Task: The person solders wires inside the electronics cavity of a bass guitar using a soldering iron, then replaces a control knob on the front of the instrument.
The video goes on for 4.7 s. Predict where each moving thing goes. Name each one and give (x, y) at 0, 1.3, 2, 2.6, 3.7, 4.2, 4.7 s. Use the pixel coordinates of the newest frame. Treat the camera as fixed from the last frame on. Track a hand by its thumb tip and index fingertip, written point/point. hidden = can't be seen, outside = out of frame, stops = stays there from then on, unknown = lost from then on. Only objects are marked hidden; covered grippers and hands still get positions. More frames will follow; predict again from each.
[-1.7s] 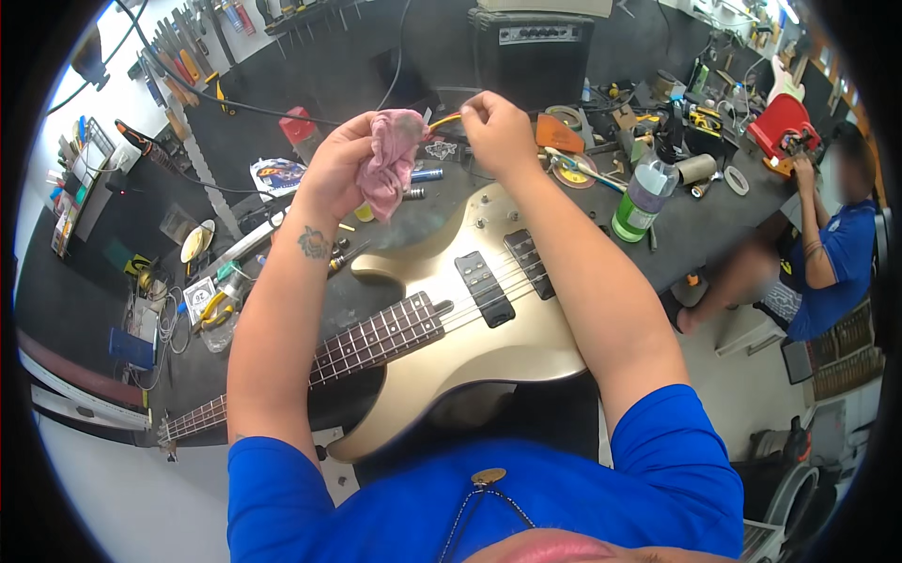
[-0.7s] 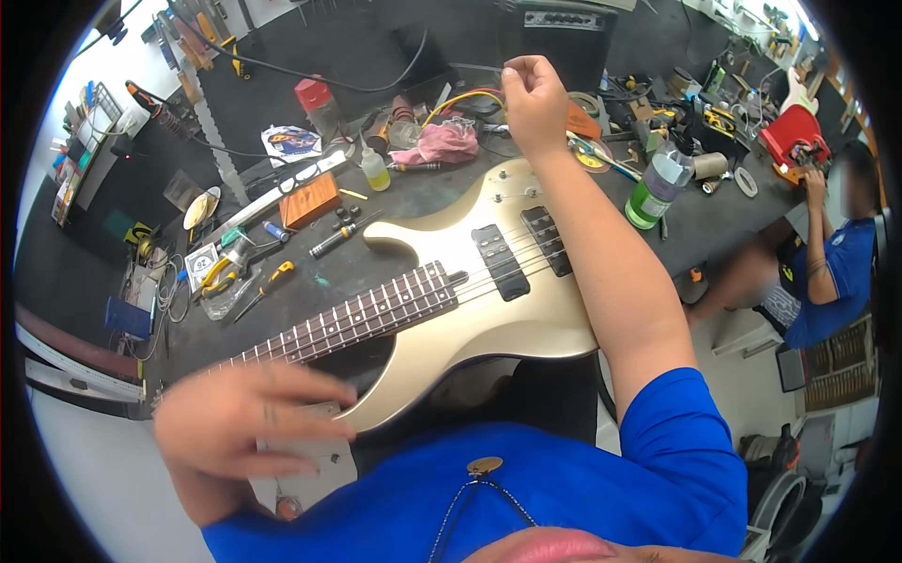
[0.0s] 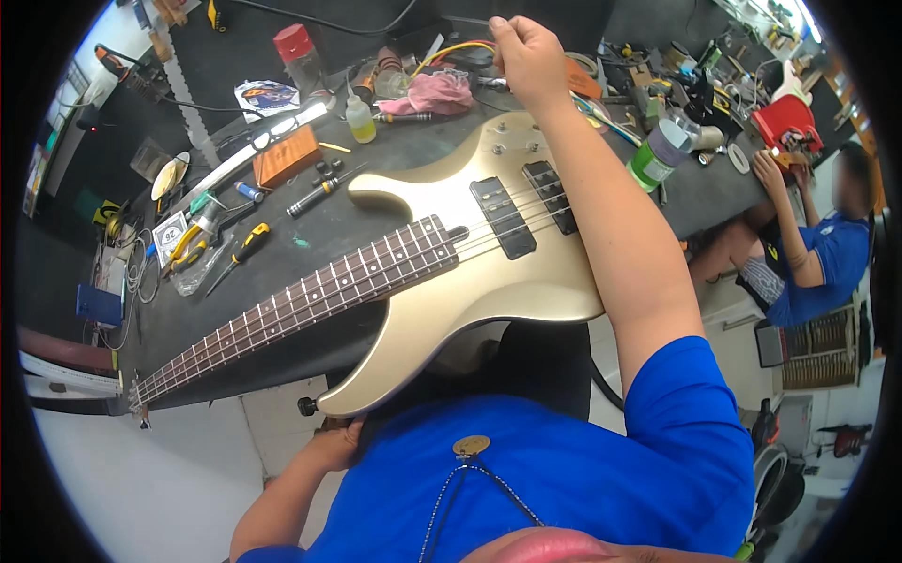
right hand: (493, 22)/(498, 50) (513, 125)/(519, 117) (508, 125)/(523, 119) (511, 123)/(520, 119) (513, 123)/(518, 116) (513, 128)/(513, 122) (505, 128)/(510, 120)

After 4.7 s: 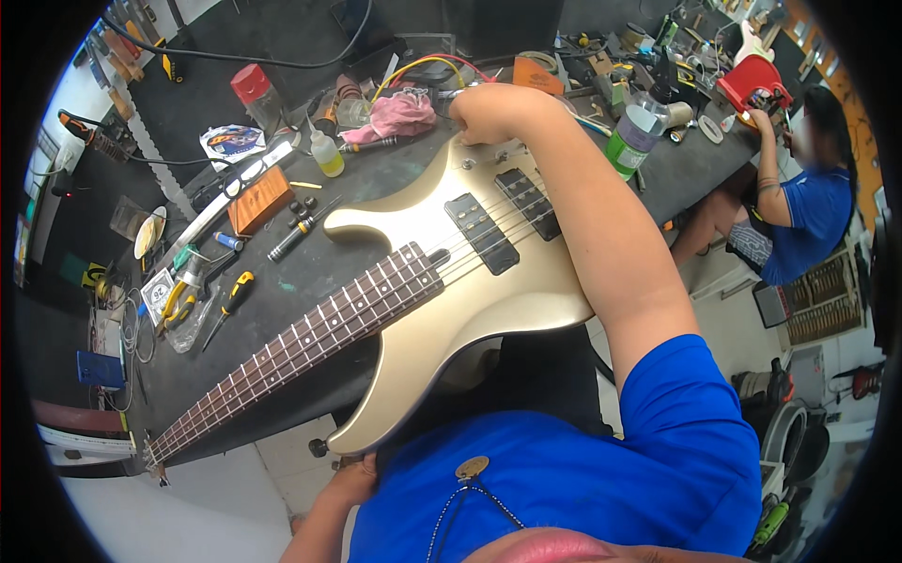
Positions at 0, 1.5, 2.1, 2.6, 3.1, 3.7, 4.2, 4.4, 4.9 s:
left hand: (377, 457)/(378, 438) (367, 463)/(367, 443) (364, 474)/(362, 440) (363, 443)/(360, 415) (364, 436)/(362, 412) (370, 472)/(367, 440) (374, 477)/(374, 438) (373, 485)/(372, 446) (376, 484)/(370, 442)
right hand: (469, 139)/(473, 130) (526, 126)/(528, 113) (524, 152)/(520, 130) (508, 147)/(510, 129) (506, 126)/(516, 121) (477, 141)/(474, 135) (471, 135)/(482, 127) (475, 137)/(489, 129) (475, 137)/(474, 129)

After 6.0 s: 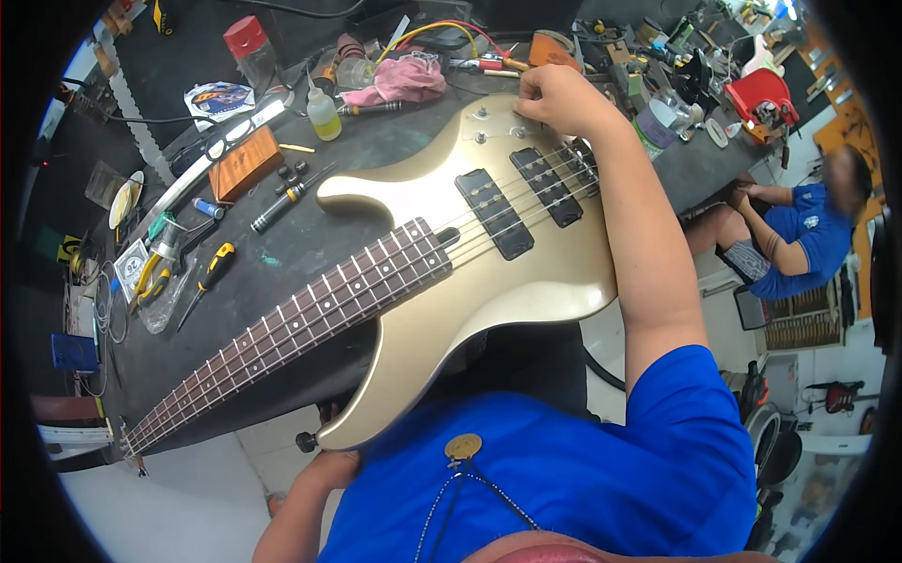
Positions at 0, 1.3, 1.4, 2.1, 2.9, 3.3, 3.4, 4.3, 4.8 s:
left hand: (359, 441)/(359, 433) (361, 444)/(350, 420) (360, 445)/(351, 419) (369, 452)/(351, 419) (356, 452)/(349, 416) (359, 448)/(349, 423) stops

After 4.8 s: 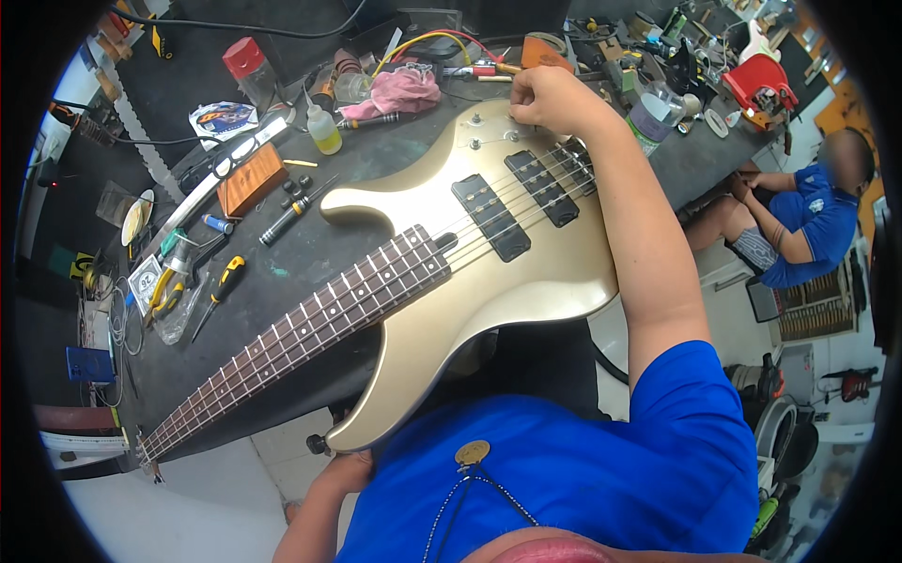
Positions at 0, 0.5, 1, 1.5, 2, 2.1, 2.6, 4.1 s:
right hand: (517, 110)/(524, 107) (516, 112)/(517, 105) (520, 138)/(530, 131) (528, 140)/(531, 131) (522, 137)/(528, 131) (519, 134)/(528, 129) (516, 137)/(530, 131) (473, 145)/(479, 140)

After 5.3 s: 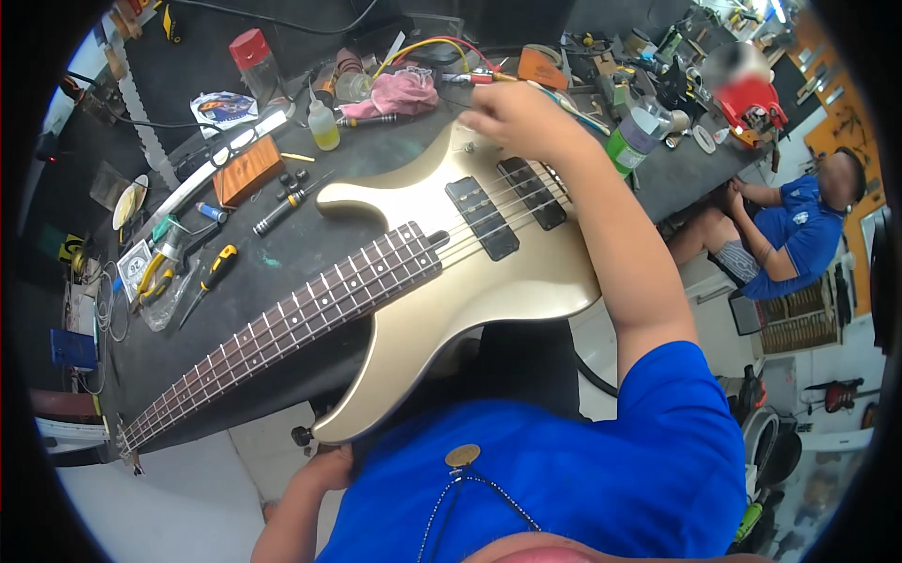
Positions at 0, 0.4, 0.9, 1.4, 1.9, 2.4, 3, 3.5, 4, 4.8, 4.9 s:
black control knob: (302, 175) (302, 175) (302, 175) (302, 175) (302, 175) (302, 175) (314, 163) (537, 72) (532, 94) stops
left hand: (348, 441)/(348, 420) (349, 455)/(343, 418) (348, 466)/(341, 425) (345, 440)/(343, 421) (358, 458)/(350, 424) (357, 468)/(348, 416) (361, 473)/(371, 419) (363, 464)/(365, 418) (359, 443)/(353, 437) (358, 466)/(361, 434) (357, 470)/(361, 428)
right hand: (475, 121)/(492, 118) (487, 125)/(498, 122) (498, 135)/(504, 125) (534, 109)/(541, 109) (522, 97)/(539, 104) (413, 120)/(423, 112) (327, 162)/(319, 154) (544, 74)/(540, 65) (540, 101)/(535, 89) (540, 92)/(534, 82) (544, 91)/(537, 81)

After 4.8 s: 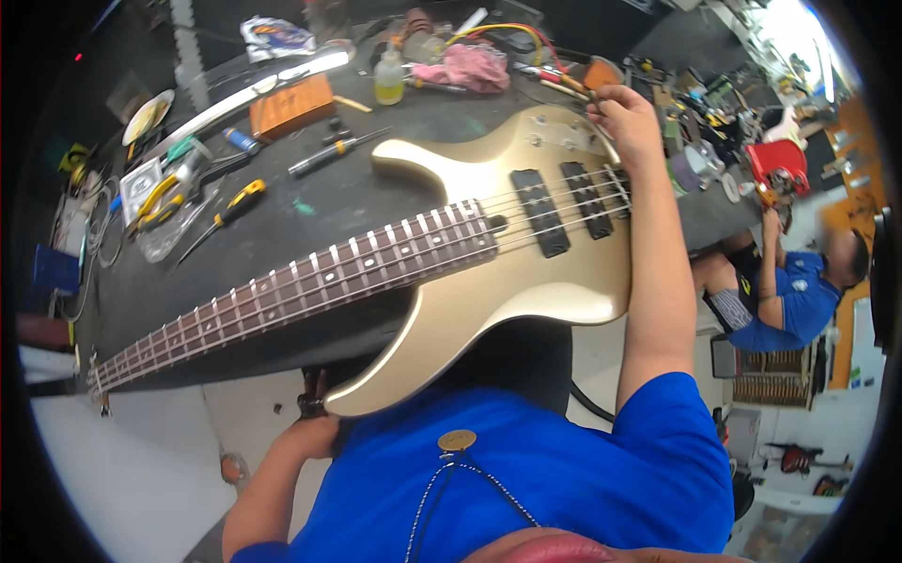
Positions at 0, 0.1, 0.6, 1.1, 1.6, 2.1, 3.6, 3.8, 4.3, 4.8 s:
black control knob: (592, 97) (597, 100) (597, 103) (597, 98) (540, 110) (535, 117) stops
silver and black precision screwdriver: (326, 155) (326, 155) (326, 155) (326, 155) (326, 155) (326, 155) (418, 72) (471, 95) (476, 112) (485, 114)
left hand: (337, 438)/(345, 404) (335, 441)/(345, 399) (299, 450)/(297, 423) (296, 200)/(293, 177) (456, 184)/(456, 167) (457, 183)/(460, 168) (379, 85)/(381, 74) (441, 98)/(445, 88) (452, 114)/(450, 102) (461, 116)/(459, 105)
right hand: (600, 104)/(595, 92) (603, 104)/(598, 93) (606, 102)/(598, 94) (602, 100)/(598, 88) (547, 113)/(544, 104) (545, 120)/(542, 110) stops

